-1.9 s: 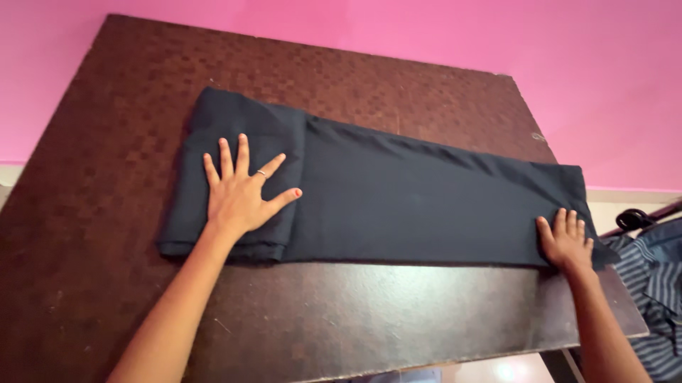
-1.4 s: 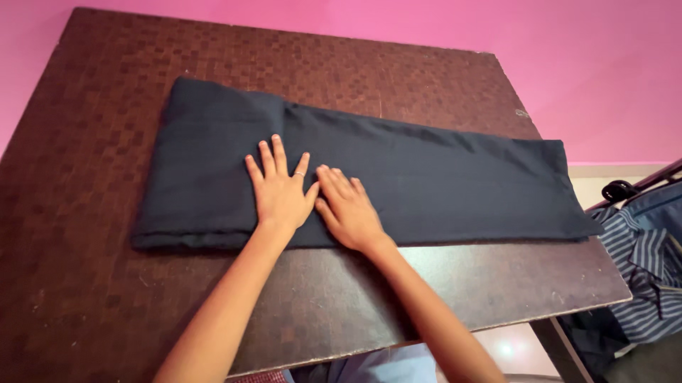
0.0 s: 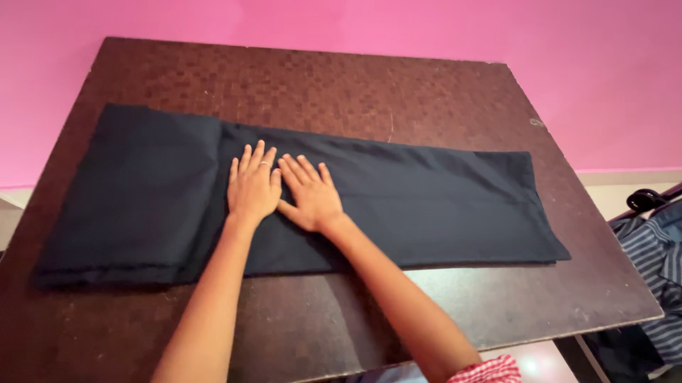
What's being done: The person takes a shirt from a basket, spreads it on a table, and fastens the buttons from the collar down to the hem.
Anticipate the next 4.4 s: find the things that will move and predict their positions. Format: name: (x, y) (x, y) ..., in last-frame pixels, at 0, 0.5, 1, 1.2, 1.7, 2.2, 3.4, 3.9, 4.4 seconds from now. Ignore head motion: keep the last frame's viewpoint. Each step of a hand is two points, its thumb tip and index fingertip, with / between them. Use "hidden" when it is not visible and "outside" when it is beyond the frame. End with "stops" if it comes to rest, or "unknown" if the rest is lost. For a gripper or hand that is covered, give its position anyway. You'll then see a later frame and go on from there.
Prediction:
dark folded trousers: (298, 204) (298, 204) (298, 204) (298, 204) (298, 204) (298, 204) (298, 204) (316, 200) (355, 214)
left hand: (280, 169)/(273, 147) (285, 170)/(276, 144) (282, 170)/(274, 144) (282, 169)/(273, 144) (284, 169)/(273, 143) (301, 182)/(293, 155) (301, 173)/(298, 153) (132, 191)/(110, 184) (270, 140)/(263, 119)
right hand: (277, 201)/(283, 162) (282, 162)/(286, 136) (468, 173)/(492, 155) (487, 178)/(521, 169) (407, 228)/(418, 197) (513, 225)/(539, 208) (470, 188)/(490, 170) (327, 189)/(321, 168) (343, 150)/(311, 156)

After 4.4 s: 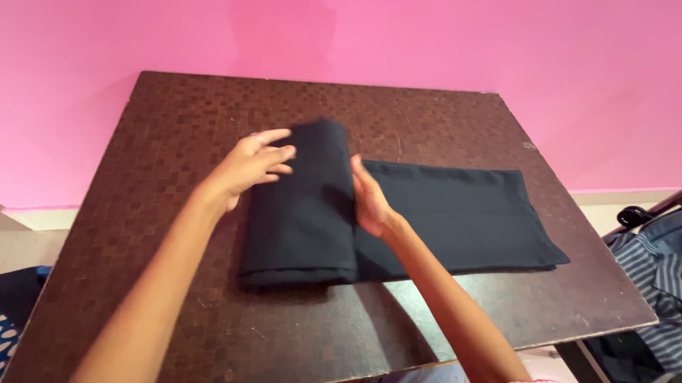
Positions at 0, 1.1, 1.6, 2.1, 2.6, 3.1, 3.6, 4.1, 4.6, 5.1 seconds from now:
dark folded trousers: (362, 218) (372, 206) (375, 208) (380, 222) (430, 220) (422, 222) (381, 215) (447, 217) (403, 209) (394, 205)
left hand: (289, 152)/(280, 136) (339, 212)/(295, 170) (332, 201)/(296, 173) (287, 211)/(239, 186) (432, 195)/(405, 146) (390, 215)/(349, 188) (351, 197)/(332, 162) (424, 229)/(398, 191) (445, 283)/(444, 274) (381, 200)/(363, 169)
right hand: (351, 163)/(321, 170) (298, 170)/(307, 138) (317, 212)/(331, 171) (340, 242)/(352, 198) (469, 184)/(434, 198) (440, 207)/(434, 197) (382, 214)/(392, 182) (489, 203)/(484, 203) (412, 183)/(401, 159) (399, 189)/(412, 162)

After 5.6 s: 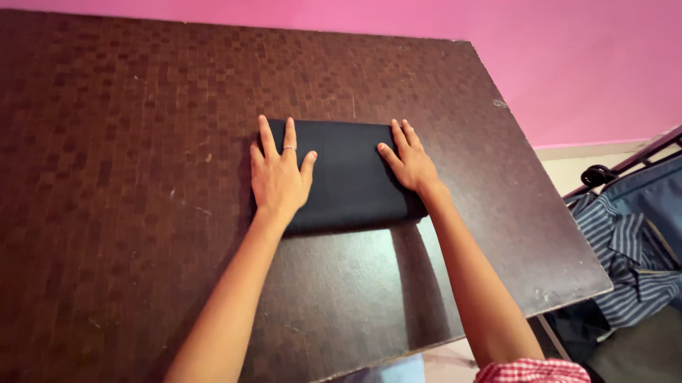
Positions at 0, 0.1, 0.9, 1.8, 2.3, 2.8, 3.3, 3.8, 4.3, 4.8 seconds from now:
dark folded trousers: (341, 176) (337, 175) (331, 154) (315, 136) (313, 148) (309, 156) (311, 156) (312, 156) (325, 159) (482, 217)
left hand: (314, 155)/(287, 120) (312, 152)/(281, 117) (262, 167)/(255, 170) (242, 147)/(240, 149) (237, 143)/(235, 164) (250, 151)/(233, 159) (222, 149)/(219, 134) (225, 134)/(232, 155) (283, 153)/(232, 144) (444, 184)/(407, 156)
right hand: (381, 146)/(396, 121) (382, 146)/(395, 120) (397, 167)/(412, 150) (402, 134)/(398, 129) (385, 145)/(384, 138) (380, 157)/(383, 142) (381, 150)/(379, 125) (379, 143)/(383, 125) (389, 154)/(400, 139) (541, 251)/(548, 247)

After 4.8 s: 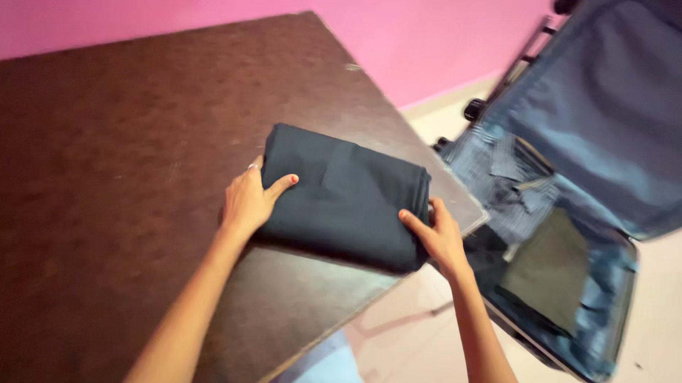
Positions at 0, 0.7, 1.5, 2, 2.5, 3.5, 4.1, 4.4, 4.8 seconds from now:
dark folded trousers: (343, 199) (513, 259) (668, 253) (578, 245) (569, 244) (588, 248) stops
black folded shirt: (487, 255) (487, 255) (487, 255) (487, 255) (487, 255) (497, 243) (502, 238) (572, 240) outside
left hand: (297, 178)/(258, 157) (564, 222)/(582, 200) (642, 254)/(617, 238) (551, 273)/(548, 232) (534, 272)/(536, 240) (487, 253)/(484, 227) (492, 249)/(474, 220) (529, 235)/(490, 216) (567, 229)/(543, 219)
right hand: (404, 214)/(416, 204) (533, 257)/(526, 231) outside (580, 256)/(607, 248) (562, 254)/(577, 240) (485, 252)/(517, 263) (510, 252)/(508, 254) (603, 237)/(603, 236) outside

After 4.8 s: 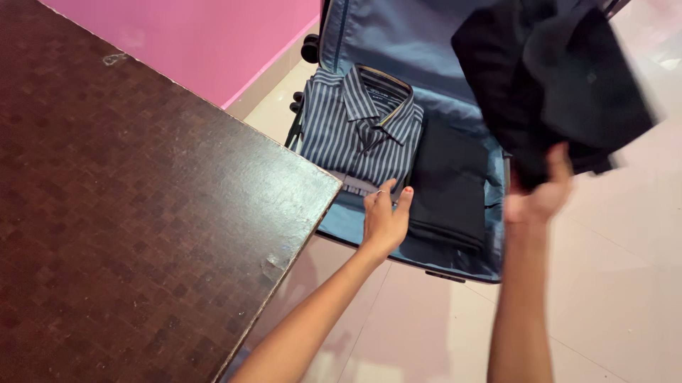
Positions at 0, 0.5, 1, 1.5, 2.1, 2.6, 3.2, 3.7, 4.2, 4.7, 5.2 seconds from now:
black folded shirt: (554, 85) (451, 165) (451, 165) hidden hidden hidden hidden hidden hidden hidden hidden
left hand: (410, 191)/(393, 181) (364, 200)/(356, 178) (29, 291)/(3, 259) outside unknown
right hand: (564, 149)/(556, 137) (416, 177)/(432, 177) (97, 203)/(104, 175) outside unknown

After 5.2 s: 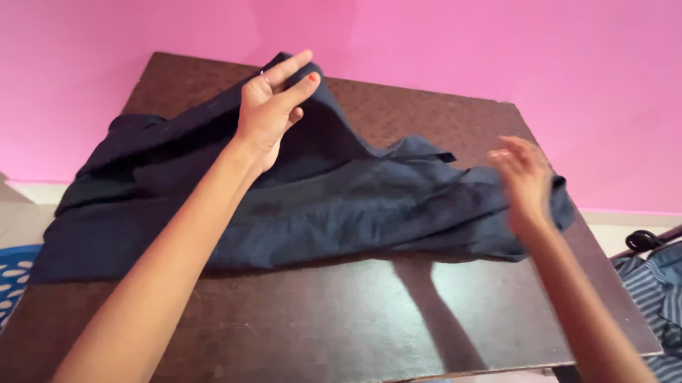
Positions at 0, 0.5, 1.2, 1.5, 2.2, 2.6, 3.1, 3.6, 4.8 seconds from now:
navy button-up shirt: (309, 197) (332, 190) (317, 152) (331, 133) (318, 169) (361, 180) (446, 197) (390, 153) (373, 139)
left hand: (316, 81)/(314, 58) (284, 234)/(296, 151) (321, 110)/(346, 115) (374, 81)/(400, 84) (421, 163)/(434, 123) (382, 123)/(391, 85) (467, 103)/(466, 85) outside outside
right hand: (501, 158)/(504, 143) (449, 177)/(453, 159) (347, 191)/(399, 120) (348, 184)/(383, 142) (451, 154)/(443, 129) (509, 129)/(490, 114) (624, 69)/(597, 53) (400, 125)/(470, 62) (557, 43)/(559, 27)

